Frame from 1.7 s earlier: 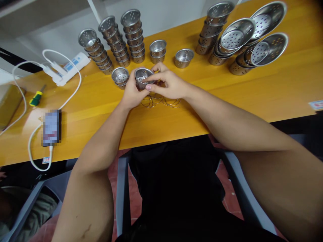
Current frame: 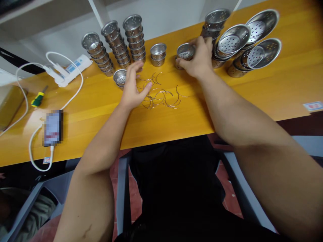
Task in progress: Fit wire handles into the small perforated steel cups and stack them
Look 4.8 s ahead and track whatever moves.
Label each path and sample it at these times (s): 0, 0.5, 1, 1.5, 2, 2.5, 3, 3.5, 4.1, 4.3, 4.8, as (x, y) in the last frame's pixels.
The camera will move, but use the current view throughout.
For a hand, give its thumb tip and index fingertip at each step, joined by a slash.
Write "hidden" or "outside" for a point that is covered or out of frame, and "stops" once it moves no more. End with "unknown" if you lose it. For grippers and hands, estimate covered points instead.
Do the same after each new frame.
small perforated steel cup: (120, 78) (123, 75) (124, 76) (123, 73) (135, 74) (136, 73) (136, 75) (137, 75) (139, 77) (140, 77) (147, 80)
curved wire handle: hidden hidden hidden hidden hidden hidden hidden (152, 86) (155, 77) (156, 66) (154, 73)
left hand: (152, 85)/(142, 65) (133, 76)/(117, 66) (134, 76)/(119, 70) (136, 75)/(119, 65) (146, 85)/(131, 62) (145, 83)/(131, 62) (142, 87)/(131, 66) (138, 82)/(136, 69) (142, 85)/(139, 68) (142, 86)/(139, 69) (148, 97)/(145, 73)
right hand: (179, 61)/(188, 45) (154, 93)/(154, 89) (160, 94)/(161, 91) (166, 95)/(164, 95) (163, 98)/(163, 94) (162, 99)/(159, 98) (159, 98)/(156, 98) (156, 85)/(152, 86) (151, 78)/(157, 80) (152, 68)/(157, 72) (148, 75)/(151, 73)

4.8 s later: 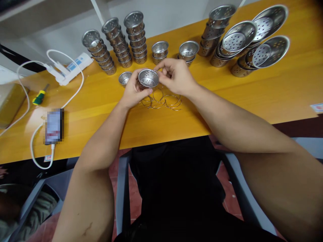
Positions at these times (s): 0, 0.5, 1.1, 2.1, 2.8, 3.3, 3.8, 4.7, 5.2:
curved wire handle: (155, 72) (153, 76) (149, 83) (147, 84) (147, 84) (150, 78) hidden hidden hidden
left hand: (149, 96)/(146, 71) (155, 101)/(151, 73) (155, 86)/(151, 82) (154, 96)/(149, 72) (156, 93)/(150, 72) (153, 93)/(146, 68) (150, 88)/(142, 67) (152, 89)/(146, 66) (151, 93)/(148, 71)
right hand: (149, 74)/(153, 71) (150, 82)/(150, 72) (145, 86)/(152, 81) (148, 88)/(155, 82) (149, 87)/(154, 83) (147, 89)/(148, 77) (147, 86)/(146, 75) (145, 90)/(146, 83) (145, 95)/(145, 71)

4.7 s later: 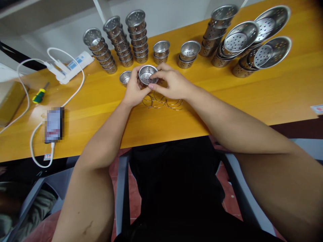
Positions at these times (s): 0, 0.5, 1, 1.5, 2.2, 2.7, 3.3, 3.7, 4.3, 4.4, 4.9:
small perforated steel cup: (148, 75) (151, 78) (200, 30) (192, 43) (191, 44) (191, 43) (191, 43) (190, 44) (194, 43) stops
small perforated steel cup: (125, 78) (125, 78) (125, 78) (125, 78) (125, 78) (125, 78) (125, 78) (129, 75) (134, 72) (135, 73) (138, 70)
left hand: (152, 88)/(147, 66) (151, 93)/(149, 70) (153, 87)/(149, 68) (153, 86)/(149, 70) (154, 86)/(150, 71) (154, 86)/(150, 71) (140, 71)/(127, 56) unknown
right hand: (146, 90)/(147, 82) (146, 94)/(146, 70) (187, 48)/(199, 19) (185, 54)/(194, 32) (185, 64)/(194, 33) (184, 62)/(191, 37) (180, 59)/(190, 26) (177, 59)/(180, 33) (154, 87)/(148, 75) (153, 91)/(148, 81) (160, 89)/(159, 90)

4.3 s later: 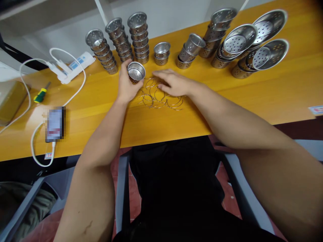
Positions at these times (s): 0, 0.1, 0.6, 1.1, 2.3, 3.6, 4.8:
small perforated steel cup: (136, 73) (137, 73) (139, 70) (141, 72) (141, 74) (141, 75) (154, 83)
curved wire handle: hidden hidden hidden hidden hidden (157, 70) (155, 79)
left hand: (144, 79)/(132, 61) (145, 80)/(132, 61) (146, 84)/(133, 59) (148, 85)/(134, 58) (144, 83)/(139, 66) (143, 87)/(140, 67) (161, 98)/(155, 74)
right hand: (154, 87)/(149, 76) (154, 91)/(149, 82) (160, 89)/(159, 91) (157, 92)/(154, 89) (157, 101)/(152, 99) (153, 68)/(155, 71) (149, 78)/(154, 77)

